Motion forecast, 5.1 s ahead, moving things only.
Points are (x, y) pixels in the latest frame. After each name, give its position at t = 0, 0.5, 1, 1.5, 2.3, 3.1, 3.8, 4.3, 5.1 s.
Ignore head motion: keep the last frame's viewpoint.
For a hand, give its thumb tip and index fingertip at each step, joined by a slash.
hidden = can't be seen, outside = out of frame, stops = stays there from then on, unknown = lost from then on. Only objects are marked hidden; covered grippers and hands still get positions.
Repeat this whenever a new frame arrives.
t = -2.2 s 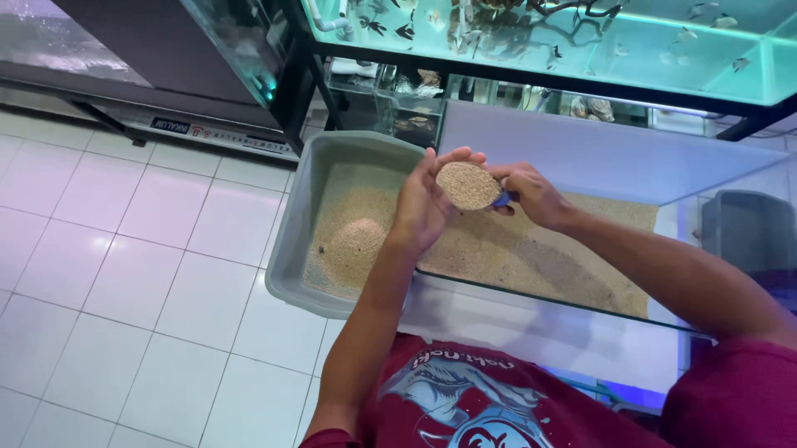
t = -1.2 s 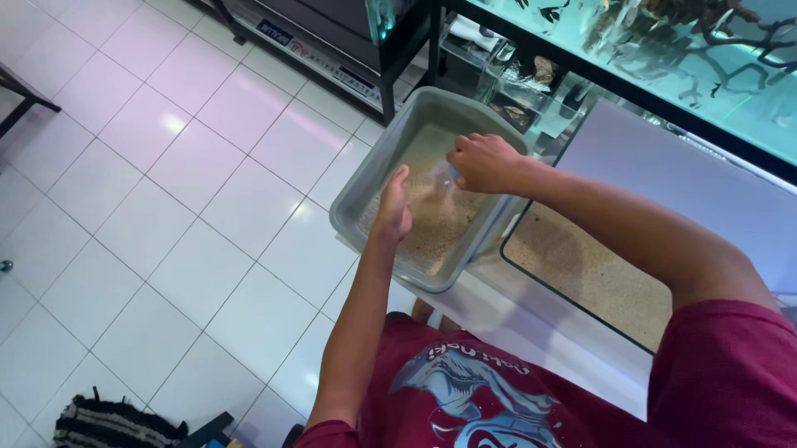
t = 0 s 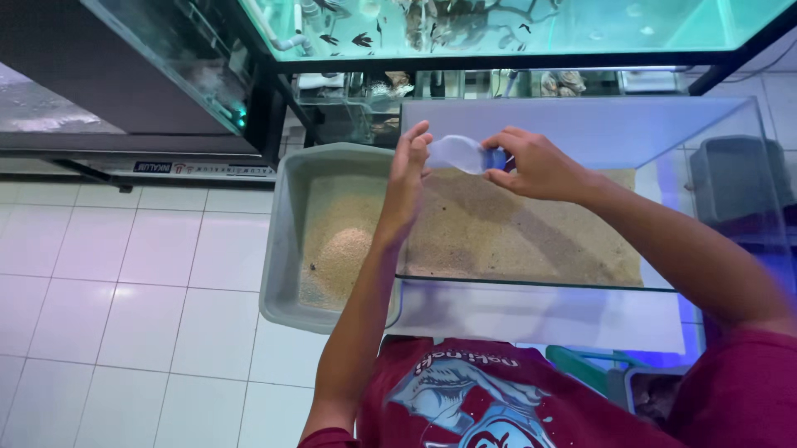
clear plastic scoop with blue handle: (463, 154) (466, 190) (445, 237) (450, 236) (421, 179) (332, 223) (336, 180) (463, 164) (443, 245)
left hand: (419, 138)/(428, 123) (429, 142)/(440, 135) (422, 139)/(436, 130) (422, 143)/(443, 136) (367, 153)/(405, 144) (289, 233)/(299, 232) (291, 186)/(293, 173) (435, 139)/(446, 131) (435, 147)/(442, 140)
right hand: (489, 174)/(484, 147) (484, 200)/(483, 185) (461, 249)/(466, 242) (473, 236)/(454, 236) (453, 186)/(439, 193) (354, 227)/(357, 212) (367, 181)/(346, 159) (494, 170)/(476, 153) (459, 267)/(451, 248)

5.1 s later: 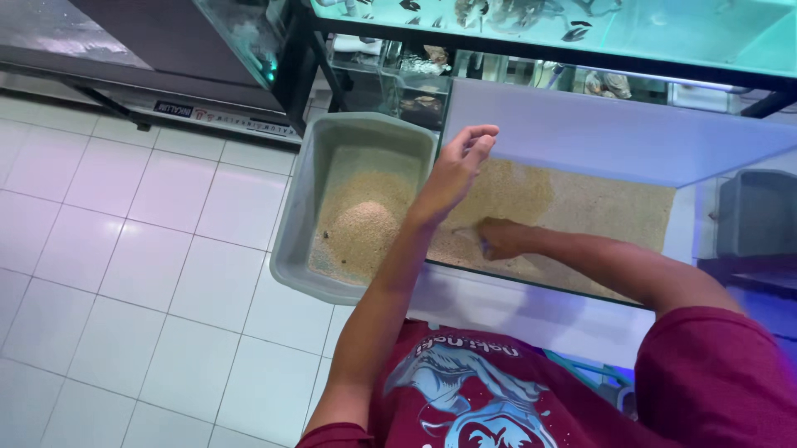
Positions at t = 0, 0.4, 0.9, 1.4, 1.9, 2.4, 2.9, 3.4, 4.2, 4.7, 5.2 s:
clear plastic scoop with blue handle: (466, 238) (473, 257) (501, 200) (449, 148) (348, 169) (354, 195) (356, 176) (489, 150) (472, 175) (465, 185) hidden
left hand: (490, 137)/(497, 130) (490, 138)/(496, 128) (484, 136)/(494, 128) (406, 127)/(440, 118) (290, 180)/(306, 167) (302, 206)/(306, 202) (321, 179)/(324, 164) (451, 129)/(459, 112) (464, 125)/(469, 109) (465, 126)/(475, 110) (465, 126)/(478, 114)
right hand: (479, 262)/(473, 242) (487, 261)/(492, 261) (527, 203)/(529, 211) (484, 147)/(477, 161) (370, 164)/(381, 167) (376, 200)/(369, 179) (382, 187)/(370, 161) (522, 168)/(512, 140) (468, 184)/(466, 157) (469, 200)/(467, 182) (475, 188)/(476, 168)

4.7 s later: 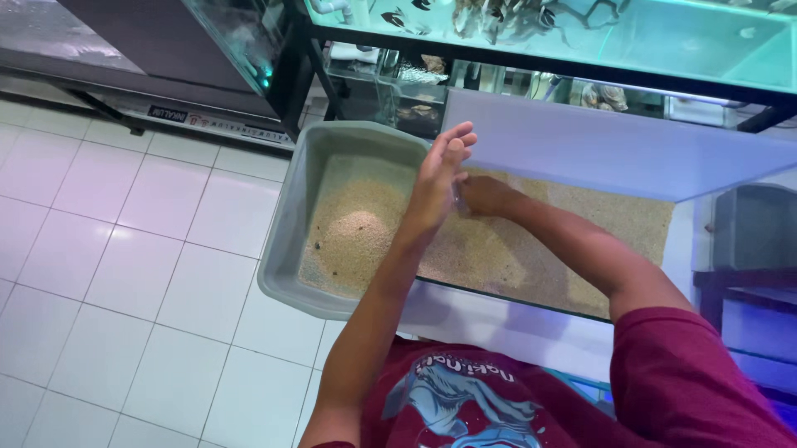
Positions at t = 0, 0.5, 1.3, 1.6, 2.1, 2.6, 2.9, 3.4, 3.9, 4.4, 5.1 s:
clear plastic scoop with blue handle: (461, 197) hidden hidden (461, 217) (469, 217) (453, 250) (467, 247) (495, 226) (463, 184) (339, 190) (332, 205)
left hand: (459, 140)/(470, 123) (460, 140)/(473, 127) (460, 139)/(476, 126) (458, 142)/(473, 126) (459, 138)/(476, 127) (455, 137)/(474, 125) (458, 138)/(477, 125) (459, 140)/(484, 131) (398, 150)/(444, 136) (276, 192)/(302, 170) (303, 218)/(332, 217)
right hand: (465, 213)/(462, 194) (471, 200)/(472, 180) (471, 197)/(472, 184) (464, 226)/(458, 207) (482, 228)/(478, 211) (476, 251)/(466, 247) (483, 234)/(465, 238) (525, 219)/(497, 215) (505, 185)/(474, 172) (370, 172)/(347, 174) (355, 203)/(347, 191)

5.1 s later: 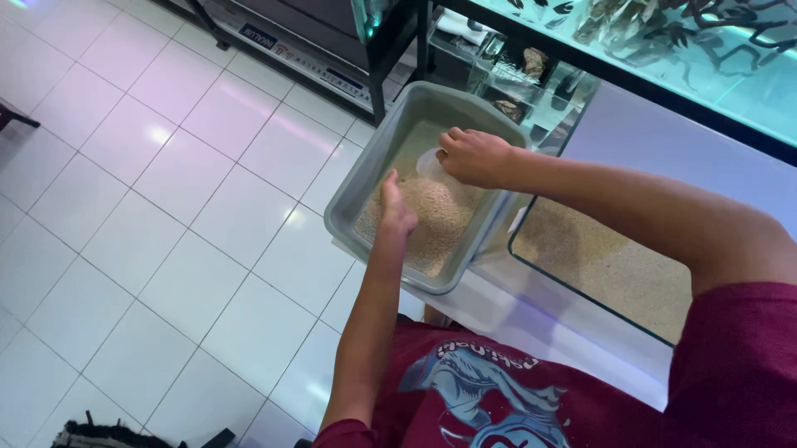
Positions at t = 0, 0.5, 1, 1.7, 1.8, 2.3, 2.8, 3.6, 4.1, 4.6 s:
clear plastic scoop with blue handle: (431, 163) (507, 136) (640, 171) (512, 257) (509, 258) (539, 249) (618, 201) (456, 147) (442, 157) (561, 144)
left hand: (391, 168)/(413, 178) (459, 122)/(484, 114) (632, 124)/(643, 116) (655, 161)/(657, 148) (654, 157)/(655, 145) (644, 152)/(653, 138) (604, 124)/(630, 125) (402, 146)/(416, 138) (403, 166)/(399, 168) (522, 115)/(545, 109)
right hand: (454, 168)/(451, 155) (542, 159)/(528, 125) (642, 208)/(663, 161) (530, 275)/(527, 266) (524, 272)/(520, 269) (566, 237)/(559, 256) (665, 196)/(623, 192) (476, 134)/(484, 148) (462, 173)/(448, 150) (597, 154)/(578, 128)

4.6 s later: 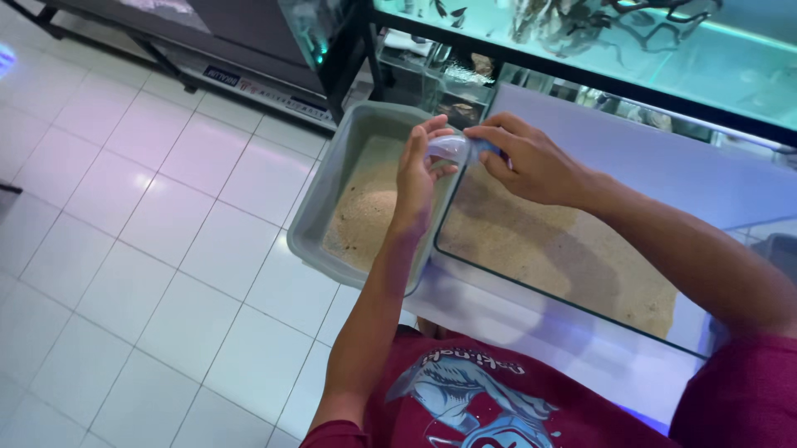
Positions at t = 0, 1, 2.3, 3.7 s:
clear plastic scoop with blue handle: (453, 148) (502, 222) (509, 175) (374, 150)
left hand: (414, 128)/(441, 118) (537, 156)/(543, 143) (468, 114)/(515, 117) (345, 142)/(353, 138)
right hand: (483, 153)/(466, 132) (513, 238)/(516, 213) (546, 168)/(517, 162) (391, 169)/(380, 145)

